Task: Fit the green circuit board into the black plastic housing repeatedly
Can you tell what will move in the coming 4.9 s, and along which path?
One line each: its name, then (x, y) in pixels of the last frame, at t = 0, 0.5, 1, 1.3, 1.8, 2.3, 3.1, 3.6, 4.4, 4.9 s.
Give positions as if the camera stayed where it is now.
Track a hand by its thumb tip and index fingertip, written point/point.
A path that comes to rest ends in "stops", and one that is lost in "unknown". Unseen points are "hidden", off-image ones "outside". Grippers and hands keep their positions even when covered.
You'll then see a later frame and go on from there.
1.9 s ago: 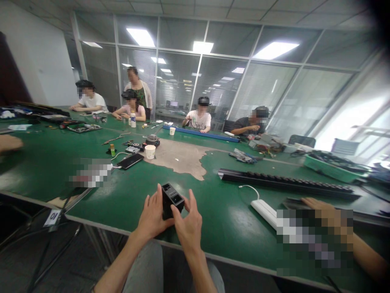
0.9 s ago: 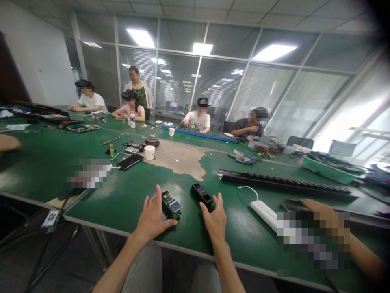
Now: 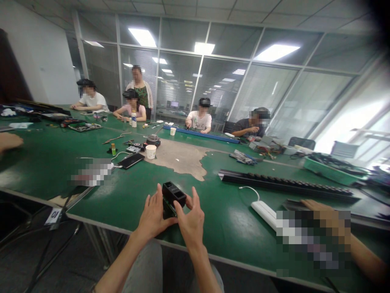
black plastic housing: (174, 196) (175, 205) (176, 196) (197, 192) (201, 198) (196, 196) (175, 196) (174, 201) (174, 206) (187, 191)
right hand: (178, 203)/(194, 188) (176, 214)/(190, 196) (181, 205)/(195, 190) (202, 198)/(216, 188) (201, 203)/(217, 194) (200, 201)/(216, 192) (181, 200)/(196, 186) (178, 211)/(191, 194) (176, 213)/(188, 195) (191, 199)/(207, 187)

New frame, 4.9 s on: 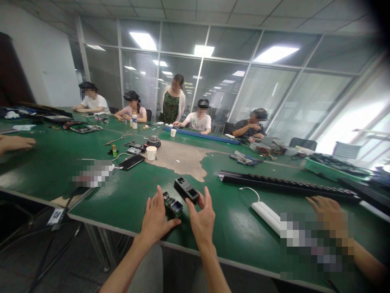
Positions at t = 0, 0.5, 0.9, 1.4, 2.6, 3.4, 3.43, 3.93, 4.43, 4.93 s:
black plastic housing: (186, 191) (198, 199) (195, 196) (174, 197) (178, 192) (196, 196) (197, 196) (177, 196) (173, 201) (173, 207)
left hand: (178, 220)/(160, 188) (179, 219)/(159, 188) (179, 220)/(159, 188) (177, 218)/(158, 188) (178, 219)/(159, 188) (178, 218)/(159, 187) (178, 218)/(159, 187) (177, 219)/(158, 188) (175, 217)/(157, 188) (169, 219)/(159, 188)
right hand: (190, 199)/(206, 188) (199, 203)/(215, 194) (197, 202)/(214, 193) (178, 203)/(193, 189) (185, 201)/(198, 187) (198, 201)/(213, 191) (198, 201)/(213, 191) (182, 202)/(198, 190) (176, 208)/(193, 191) (174, 217)/(186, 196)

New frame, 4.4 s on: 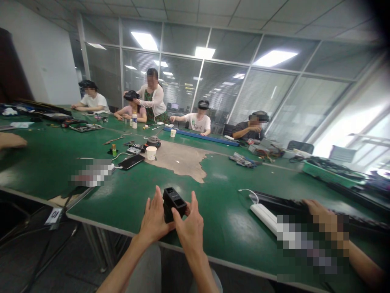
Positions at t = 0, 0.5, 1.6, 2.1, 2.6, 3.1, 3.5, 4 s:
black plastic housing: (174, 202) (173, 208) (194, 205) (194, 205) (193, 200) (179, 200) (176, 207) (176, 206)
right hand: (177, 209)/(195, 192) (175, 218)/(187, 197) (194, 211)/(210, 200) (195, 211)/(210, 201) (197, 208)/(213, 200) (181, 208)/(198, 195) (177, 217)/(192, 199) (177, 213)/(192, 199)

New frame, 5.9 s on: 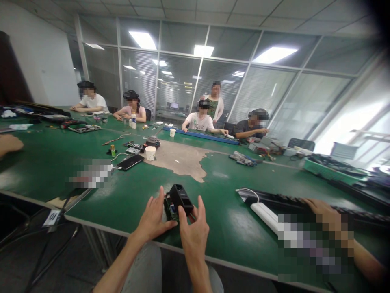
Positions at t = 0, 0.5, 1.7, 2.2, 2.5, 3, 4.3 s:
black plastic housing: (181, 199) (175, 201) (191, 199) (196, 210) (195, 210) (180, 202) (175, 209)
right hand: (183, 208)/(200, 197) (177, 206)/(191, 194) (192, 209)/(211, 199) (194, 216)/(214, 206) (195, 216)/(215, 206) (183, 208)/(201, 197) (176, 215)/(194, 200)

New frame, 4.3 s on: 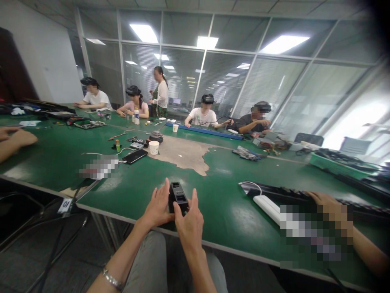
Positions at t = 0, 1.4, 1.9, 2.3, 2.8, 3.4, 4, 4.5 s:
black plastic housing: (178, 197) (192, 196) (178, 196) (178, 199) (184, 189) (192, 200) (189, 194) (176, 195)
right hand: (179, 203)/(196, 189) (195, 202)/(212, 193) (178, 200)/(195, 186) (175, 207)/(193, 192) (185, 197)/(204, 186) (192, 208)/(213, 198) (193, 201)/(212, 195) (179, 198)/(198, 187)

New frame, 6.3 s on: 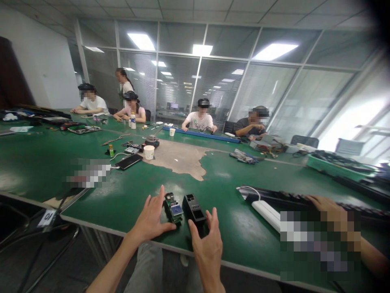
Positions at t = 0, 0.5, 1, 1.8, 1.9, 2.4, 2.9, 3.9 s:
black plastic housing: (194, 212) (182, 203) (180, 198) (172, 207) (173, 207) (178, 195) (193, 210) hidden
green circuit board: (173, 208) (170, 211) (169, 210) (170, 210) (170, 210) (170, 209) (173, 210) (167, 214)
right hand: (194, 219)/(216, 208) (185, 209)/(202, 197) (182, 204)/(201, 192) (174, 219)/(189, 199) (175, 219)/(191, 200) (182, 206)/(203, 192) (196, 217)/(216, 206) unknown

